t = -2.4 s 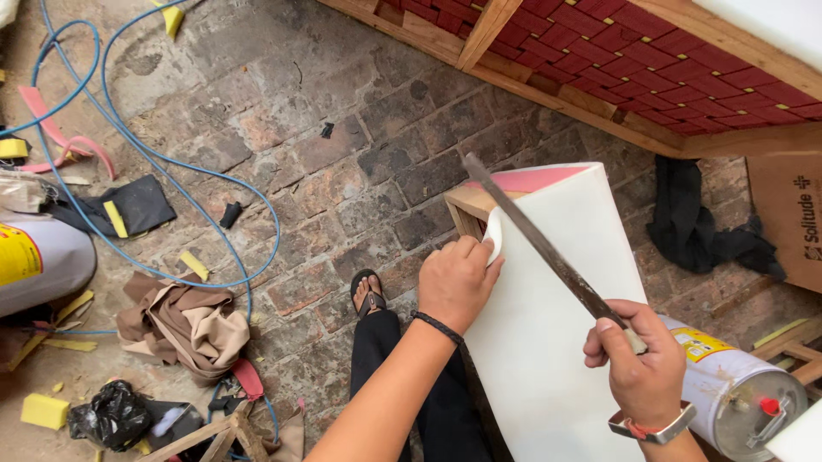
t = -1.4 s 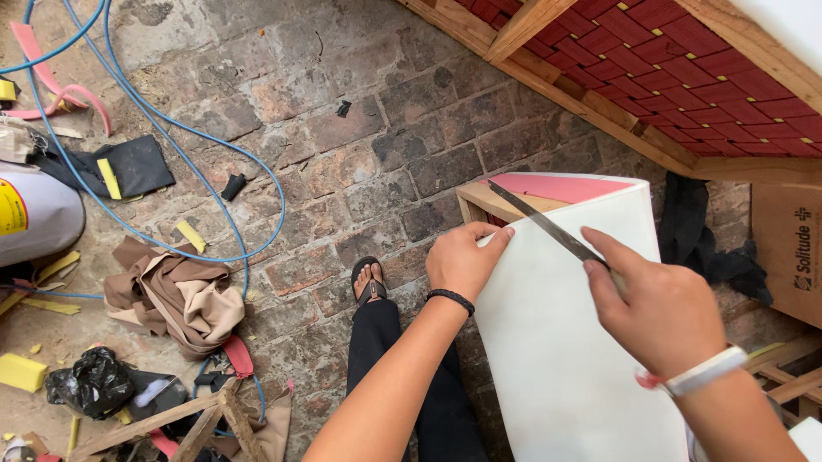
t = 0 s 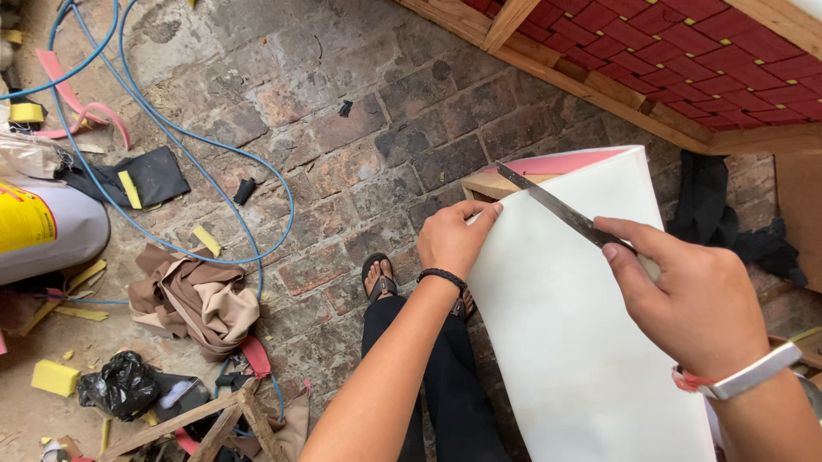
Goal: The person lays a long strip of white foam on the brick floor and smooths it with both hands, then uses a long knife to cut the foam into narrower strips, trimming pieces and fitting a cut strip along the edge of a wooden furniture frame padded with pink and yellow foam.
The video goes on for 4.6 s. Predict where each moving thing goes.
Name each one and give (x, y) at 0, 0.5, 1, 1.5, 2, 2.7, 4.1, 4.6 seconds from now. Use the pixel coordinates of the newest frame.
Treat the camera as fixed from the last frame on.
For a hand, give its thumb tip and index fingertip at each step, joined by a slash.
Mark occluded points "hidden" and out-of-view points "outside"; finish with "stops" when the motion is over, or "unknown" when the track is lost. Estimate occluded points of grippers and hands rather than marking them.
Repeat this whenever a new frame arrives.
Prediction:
long knife: (572, 218) (567, 169) (546, 205) (566, 228) (544, 211) (535, 197) (568, 245) (590, 271)
left hand: (497, 206)/(489, 211) (494, 207)/(487, 211) (499, 205)/(491, 209) (497, 206)/(489, 210) (492, 205)/(487, 211) (493, 207)/(485, 211) (488, 246)/(461, 228) (491, 263)/(478, 265)
right hand: (601, 245)/(596, 221) (608, 232)/(605, 200) (577, 255)/(580, 229) (590, 267)/(591, 242) (568, 245)/(565, 215) (565, 232)/(555, 210) (602, 271)/(581, 257) (624, 296)/(603, 275)

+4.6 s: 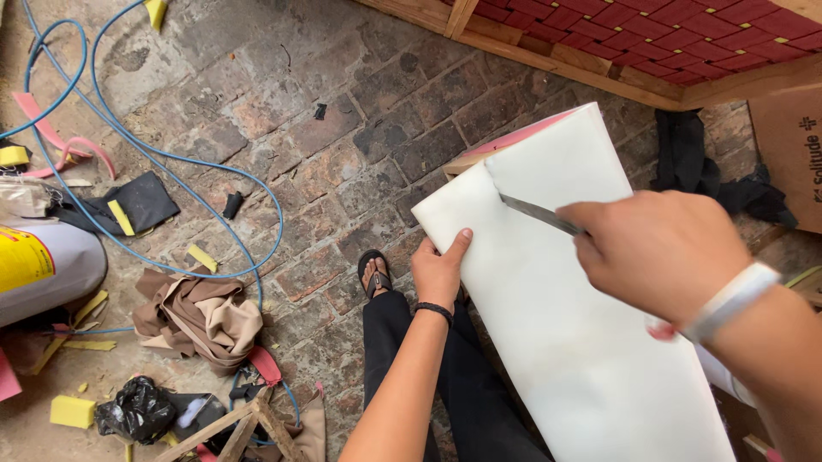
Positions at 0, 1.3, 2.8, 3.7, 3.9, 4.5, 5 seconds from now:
long knife: (550, 217) (574, 271) (591, 370) (614, 418) (648, 431) (637, 457) outside
long white foam strip: (501, 295) (512, 317) (545, 365) (571, 412) (571, 408) (592, 441) (587, 447)
left hand: (467, 231)/(457, 237) (504, 287)/(483, 280) (544, 365)/(525, 362) (563, 405)/(549, 397) (569, 421)/(552, 415) outside outside
right hand: (582, 234)/(564, 220) (616, 287)/(595, 277) (633, 383)/(615, 371) (655, 432)/(641, 423) (698, 453)/(662, 422) outside/(654, 452) outside

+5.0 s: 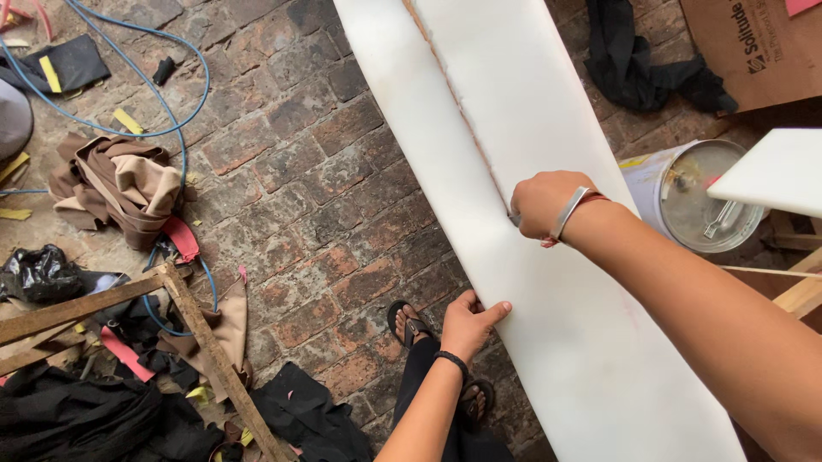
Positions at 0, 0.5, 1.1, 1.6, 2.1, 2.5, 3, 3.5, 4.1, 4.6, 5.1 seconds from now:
long knife: (514, 218) (538, 250) (594, 280) (600, 317) (599, 358) (629, 386) (628, 425) outside outside outside outside
long white foam strip: (485, 244) (501, 259) (506, 275) (513, 291) (524, 307) (527, 311) (538, 331) (549, 348) (559, 365) (572, 394) (583, 430)
left hand: (507, 304)/(499, 300) (525, 331)/(511, 318) (538, 371)/(524, 356) (544, 387)/(531, 375) (552, 404)/(538, 392) (566, 428)/(551, 415) outside/(573, 449) outside outside outside outside
right hand: (555, 220)/(538, 221) (576, 257)/(561, 262) (636, 285)/(601, 272) (649, 332)/(616, 315) (649, 373)/(619, 356) (682, 406)/(650, 381) (670, 442)/(645, 423) outside outside outside outside

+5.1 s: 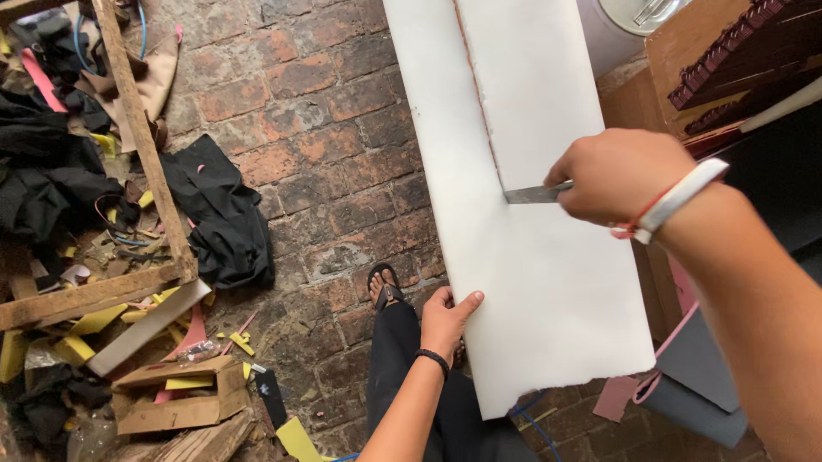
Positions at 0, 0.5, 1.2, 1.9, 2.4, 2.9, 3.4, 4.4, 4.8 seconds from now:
long knife: (537, 194) (533, 244) (551, 311) (563, 360) (571, 388) (532, 338) (453, 179) outside outside
long white foam strip: (452, 141) (460, 173) (468, 208) (469, 235) (465, 228) (397, 139) outside hidden hidden
left hand: (480, 293)/(471, 293) (487, 333)/(477, 329) (478, 332)/(465, 331) (475, 330)/(459, 328) (471, 334)/(453, 328) (335, 317)/(317, 316) (46, 249)/(7, 250) unknown
right hand: (578, 197)/(555, 192) (575, 259)/(557, 252) (585, 321)/(570, 317) (580, 386)/(581, 392) (589, 440)/(588, 433) (567, 385)/(562, 345) (497, 217)/(500, 182) outside outside

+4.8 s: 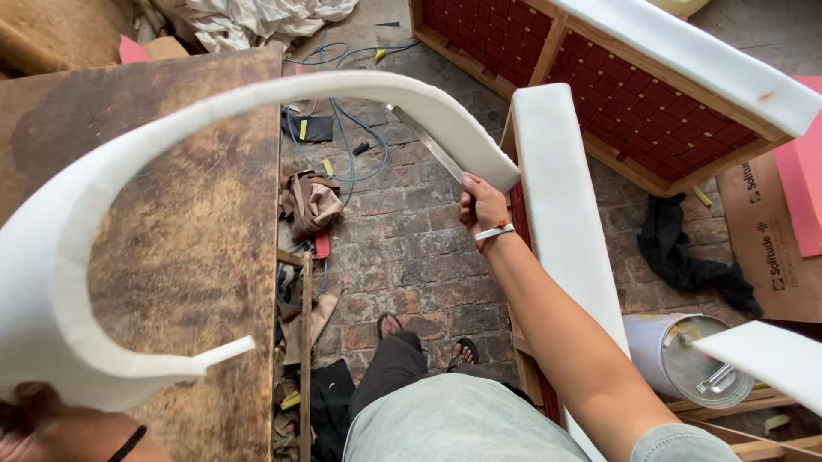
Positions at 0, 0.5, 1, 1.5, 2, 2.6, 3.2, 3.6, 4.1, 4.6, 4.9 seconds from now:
long knife: (434, 149) (477, 48) (561, 17) (621, 11) (676, 34) outside outside outside hidden hidden hidden
long white foam strip: (212, 113) (324, 75) (430, 84) (482, 83) (598, 96) (736, 70) outside outside outside outside outside
left hand: (38, 396)/(31, 397) (101, 192)/(92, 185) (199, 82)/(193, 72) (300, 6)/outside outside outside outside outside outside outside outside
right hand: (465, 177)/(459, 175) (493, 74)/(488, 71) (568, 35)/(565, 34) (622, 35)/(622, 31) (657, 59)/(658, 58) outside outside outside outside outside outside

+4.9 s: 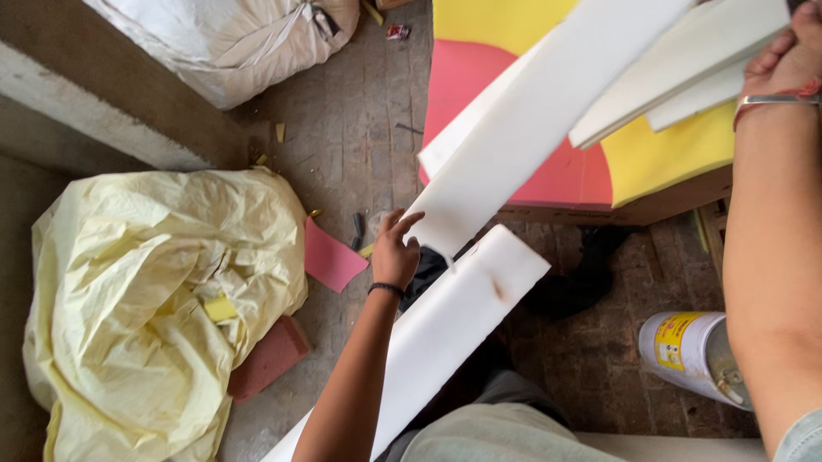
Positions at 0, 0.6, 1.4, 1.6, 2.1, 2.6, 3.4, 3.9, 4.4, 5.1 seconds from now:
long knife: hidden (738, 161) (590, 136) (688, 16) (506, 192) (492, 214) (482, 217) (430, 227) (389, 224) (329, 322)
long white foam strip: (565, 83) (803, 117) (506, 127) (442, 252) (442, 252) (442, 252) (442, 252) (378, 231) (292, 256) (118, 319)
left hand: (410, 243)/(419, 219) (433, 282)/(431, 263) (419, 320)/(413, 304) (416, 318)/(409, 303) (407, 333)/(400, 320) (416, 334)/(409, 322) (427, 319)/(426, 315) (385, 274)/(347, 262) (272, 264)/(267, 264) (133, 375)/(93, 365)
right hand: outside/(813, 16) (750, 175)/(738, 174) (610, 144)/(606, 146) (652, 70)/(645, 74) (525, 189)/(526, 194) (516, 221)/(513, 223) (503, 205)/(500, 210) (462, 209)/(455, 217) (431, 240)/(426, 240) (380, 316)/(376, 325)

